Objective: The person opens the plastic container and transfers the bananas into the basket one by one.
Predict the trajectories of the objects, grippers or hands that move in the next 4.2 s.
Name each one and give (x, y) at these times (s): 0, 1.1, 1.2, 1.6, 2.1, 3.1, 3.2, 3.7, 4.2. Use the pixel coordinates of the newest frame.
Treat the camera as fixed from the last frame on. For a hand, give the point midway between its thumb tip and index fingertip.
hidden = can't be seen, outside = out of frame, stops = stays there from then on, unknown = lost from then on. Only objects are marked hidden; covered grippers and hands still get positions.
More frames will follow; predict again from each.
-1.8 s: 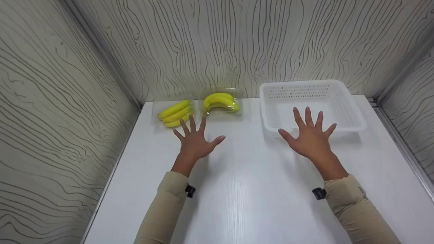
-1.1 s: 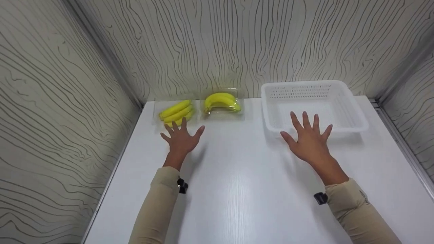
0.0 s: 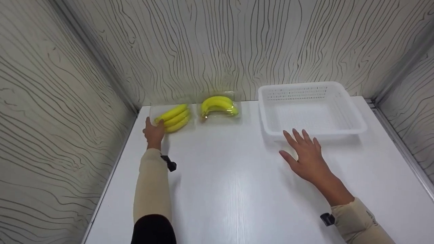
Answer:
clear plastic clamshell container: (171, 117) (171, 127) (170, 132) (171, 133) (176, 137) (191, 147) (192, 147) (197, 149) (207, 151)
bunch of three yellow bananas: (174, 119) (174, 129) (172, 134) (174, 135) (179, 139) (193, 150) (194, 149) (200, 151) (210, 154)
left hand: (160, 124) (151, 134) (151, 137) (155, 134) (161, 138) (174, 149) (175, 150) (180, 151) (192, 153)
right hand: (286, 148) (238, 156) (236, 157) (229, 154) (217, 147) (213, 148) (214, 147) (219, 149) (230, 152)

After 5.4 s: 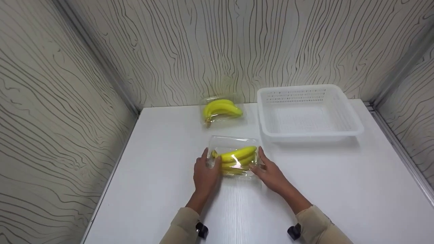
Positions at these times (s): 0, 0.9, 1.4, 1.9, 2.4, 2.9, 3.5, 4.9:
clear plastic clamshell container: (234, 157) (253, 165) (259, 168) (261, 171) (263, 171) (265, 173) stops
bunch of three yellow bananas: (235, 161) (255, 169) (261, 173) (263, 174) (265, 174) (266, 176) stops
left hand: (219, 159) (239, 176) (245, 179) (247, 180) (248, 181) (248, 182) (251, 181) (263, 180)
right hand: (261, 161) (282, 169) (289, 173) (292, 174) (294, 175) (297, 175) (297, 178) (298, 188)

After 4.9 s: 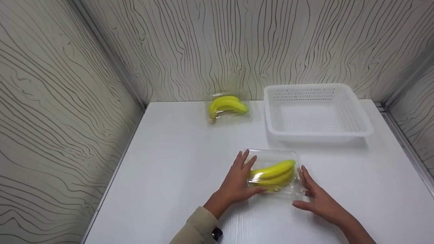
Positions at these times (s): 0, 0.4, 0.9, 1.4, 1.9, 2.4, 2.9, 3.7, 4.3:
left hand: (266, 178) (267, 177) (268, 176) (268, 178) (267, 179) (257, 176) stops
right hand: (302, 188) (303, 183) (303, 181) (302, 181) (304, 181) (305, 180) (290, 181) (283, 179) (282, 178)

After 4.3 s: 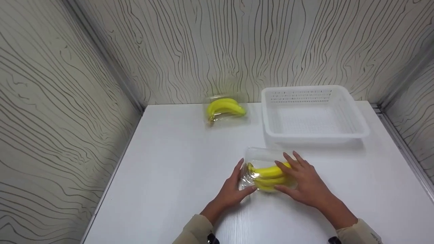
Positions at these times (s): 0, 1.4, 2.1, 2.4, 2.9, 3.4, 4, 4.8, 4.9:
right hand: (280, 180) (280, 179) (279, 178) (282, 173) (282, 175) (286, 174) (297, 165) (309, 139) (309, 137)

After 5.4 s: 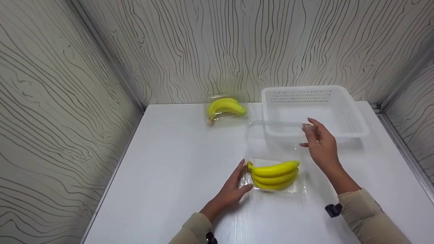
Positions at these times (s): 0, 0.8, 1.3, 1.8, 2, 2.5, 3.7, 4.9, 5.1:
bunch of three yellow bananas: (274, 176) (274, 176) (274, 176) (274, 176) (272, 175) (272, 175) (271, 176) (270, 166) (271, 163)
right hand: (311, 128) (317, 139) (301, 163) (280, 175) (279, 176) (277, 176) (277, 177) (286, 173) (289, 171)

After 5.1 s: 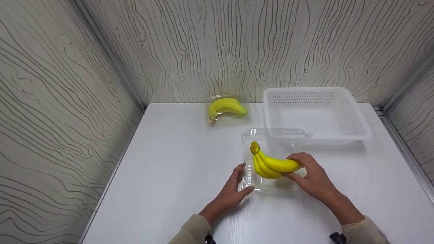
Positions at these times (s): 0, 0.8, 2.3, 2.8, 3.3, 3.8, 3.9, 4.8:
bunch of three yellow bananas: (273, 165) (294, 151) (339, 107) (330, 112) (327, 118) stops
right hand: (290, 173) (314, 162) (352, 117) (346, 118) (344, 124) (341, 127) (342, 127) (342, 123)

